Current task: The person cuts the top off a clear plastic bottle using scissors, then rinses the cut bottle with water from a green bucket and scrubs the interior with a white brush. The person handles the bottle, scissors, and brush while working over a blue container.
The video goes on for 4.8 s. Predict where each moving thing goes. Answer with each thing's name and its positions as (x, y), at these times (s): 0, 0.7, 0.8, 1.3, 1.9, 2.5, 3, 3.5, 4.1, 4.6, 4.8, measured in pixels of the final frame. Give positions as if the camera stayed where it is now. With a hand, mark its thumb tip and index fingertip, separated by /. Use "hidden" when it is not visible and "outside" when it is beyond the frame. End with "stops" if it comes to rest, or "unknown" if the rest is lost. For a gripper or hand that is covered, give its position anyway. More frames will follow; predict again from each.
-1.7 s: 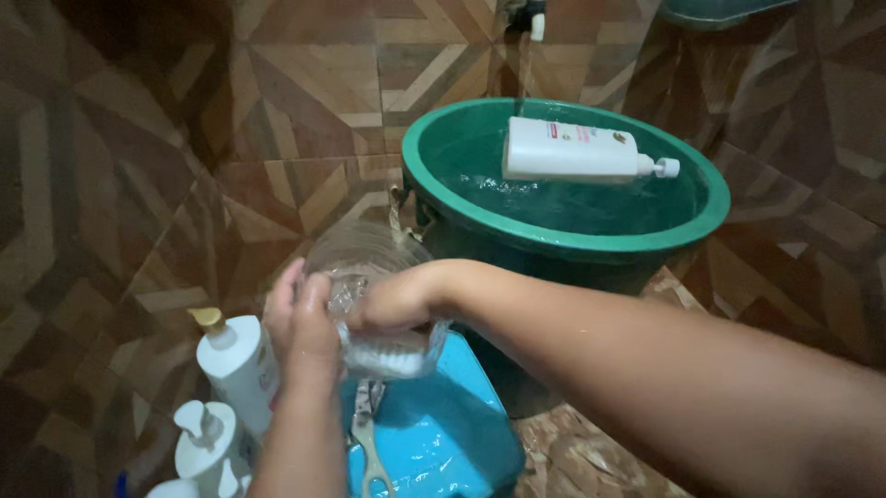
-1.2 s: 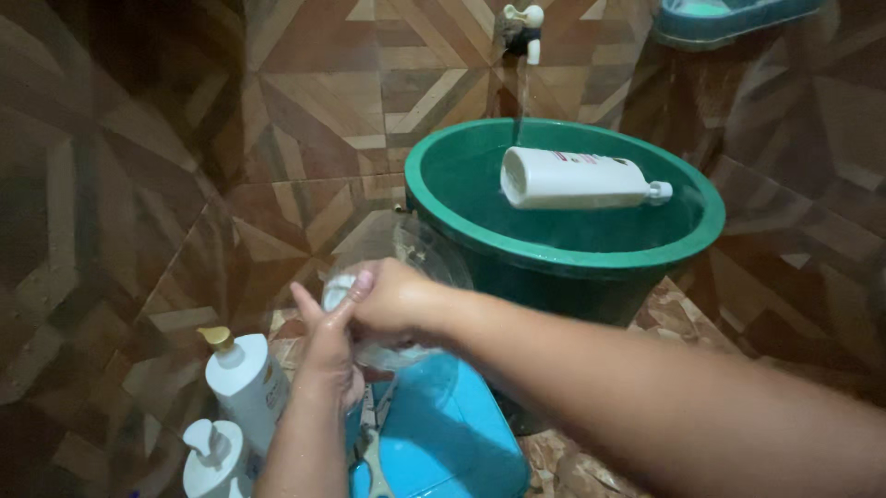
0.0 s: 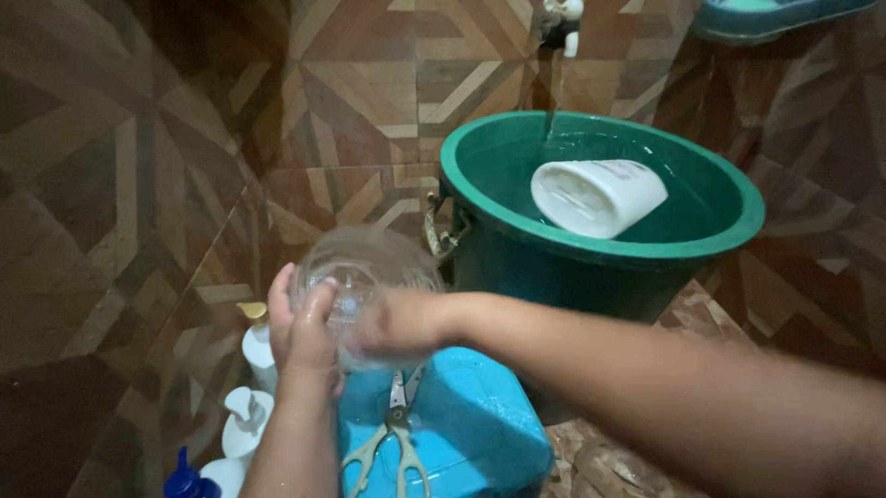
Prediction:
clear cut plastic bottle: (363, 295) (379, 296) (388, 272) (349, 292) (355, 287) (364, 280) (365, 311) (395, 270) (376, 276) (392, 255) (382, 249)
white scrub brush: (357, 329) (356, 323) (354, 284) (377, 308) (369, 301) (379, 298) (388, 317) (354, 297) (379, 300) (368, 286) (358, 288)
left hand: (330, 288)/(298, 265) (332, 276)/(286, 277) (348, 270)/(298, 270) (317, 286)/(279, 253) (328, 275)/(274, 268) (329, 301)/(293, 266) (328, 284)/(294, 276) (379, 291)/(313, 250) (342, 270)/(305, 229) (349, 259)/(311, 252) (347, 261)/(304, 244)
right hand: (363, 337)/(378, 342) (380, 346)/(362, 322) (346, 294)/(334, 269) (378, 329)/(373, 322) (392, 350)/(377, 333) (412, 340)/(387, 323) (430, 370)/(396, 355) (375, 361)/(337, 294) (420, 342)/(382, 316) (346, 262)/(336, 237) (380, 267)/(335, 251)

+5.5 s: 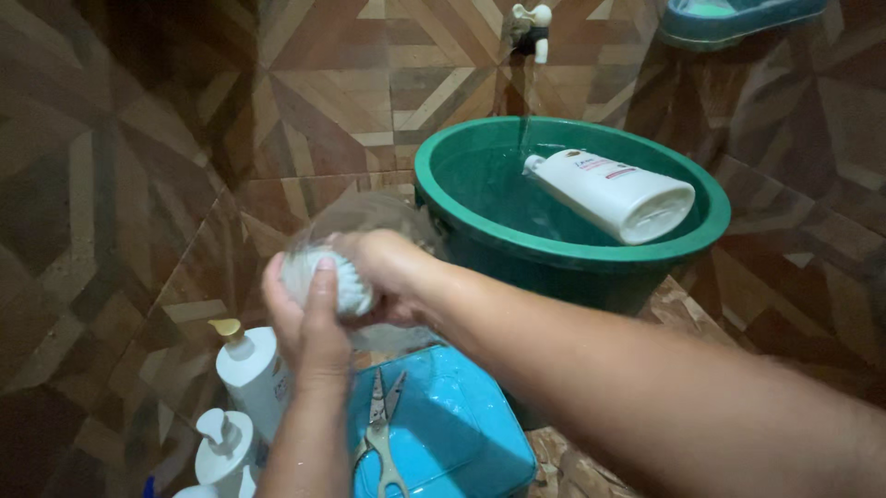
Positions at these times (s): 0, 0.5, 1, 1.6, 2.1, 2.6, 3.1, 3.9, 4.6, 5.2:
clear cut plastic bottle: (363, 270) (345, 288) (369, 279) (333, 262) (338, 291) (375, 254) (350, 267) (353, 255) (362, 260) (309, 291)
white scrub brush: (330, 282) (339, 323) (347, 297) (359, 266) (358, 335) (336, 265) (370, 276) (347, 314) (395, 254) (434, 206)
left hand: (318, 270)/(280, 256) (296, 270)/(272, 250) (318, 268)/(275, 258) (300, 271)/(254, 236) (300, 264)/(270, 252) (360, 275)/(283, 237) (330, 273)/(279, 236) (326, 278)/(276, 256) (332, 281)/(270, 256) (357, 338)/(296, 253)
right hand: (304, 291)/(302, 303) (348, 328)/(344, 323) (317, 283)/(311, 279) (385, 325)/(346, 302) (370, 377)/(351, 344) (326, 231)/(310, 237) (365, 319)/(377, 315) (363, 371)/(332, 333) (357, 354)/(345, 331) (463, 253)/(445, 231)

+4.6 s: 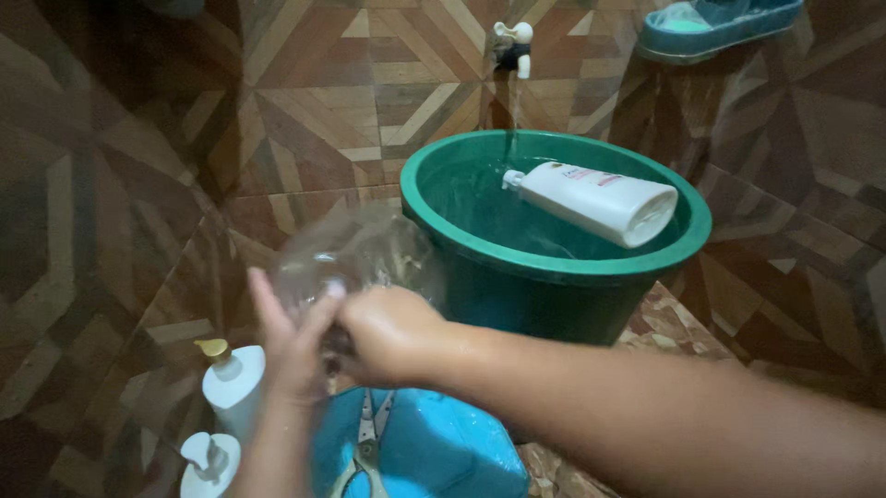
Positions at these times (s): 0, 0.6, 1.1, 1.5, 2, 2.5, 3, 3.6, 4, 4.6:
clear cut plastic bottle: (353, 274) (299, 307) (311, 298) (311, 323) (340, 321) (350, 338) (371, 354) (368, 330) (334, 316) (302, 339)
white scrub brush: (385, 270) (423, 221) (520, 238) (454, 205) (414, 393) (431, 417) stops
left hand: (322, 297)/(260, 271) (348, 353)/(285, 269) (239, 316)/(264, 312) (248, 336)/(258, 325) (278, 337)/(263, 306) (294, 336)/(277, 307) (306, 325)/(332, 332) (312, 306)/(334, 312) (278, 309)/(322, 305) (350, 371)/(361, 367)
right hand: (349, 370)/(337, 346) (454, 266)/(435, 244) (496, 231)/(494, 242) (475, 196)/(432, 194) (429, 452)/(403, 395) (494, 197)/(505, 210) (367, 328)/(351, 324) (405, 385)/(394, 371) (368, 293)/(360, 248) (355, 414)/(274, 251)

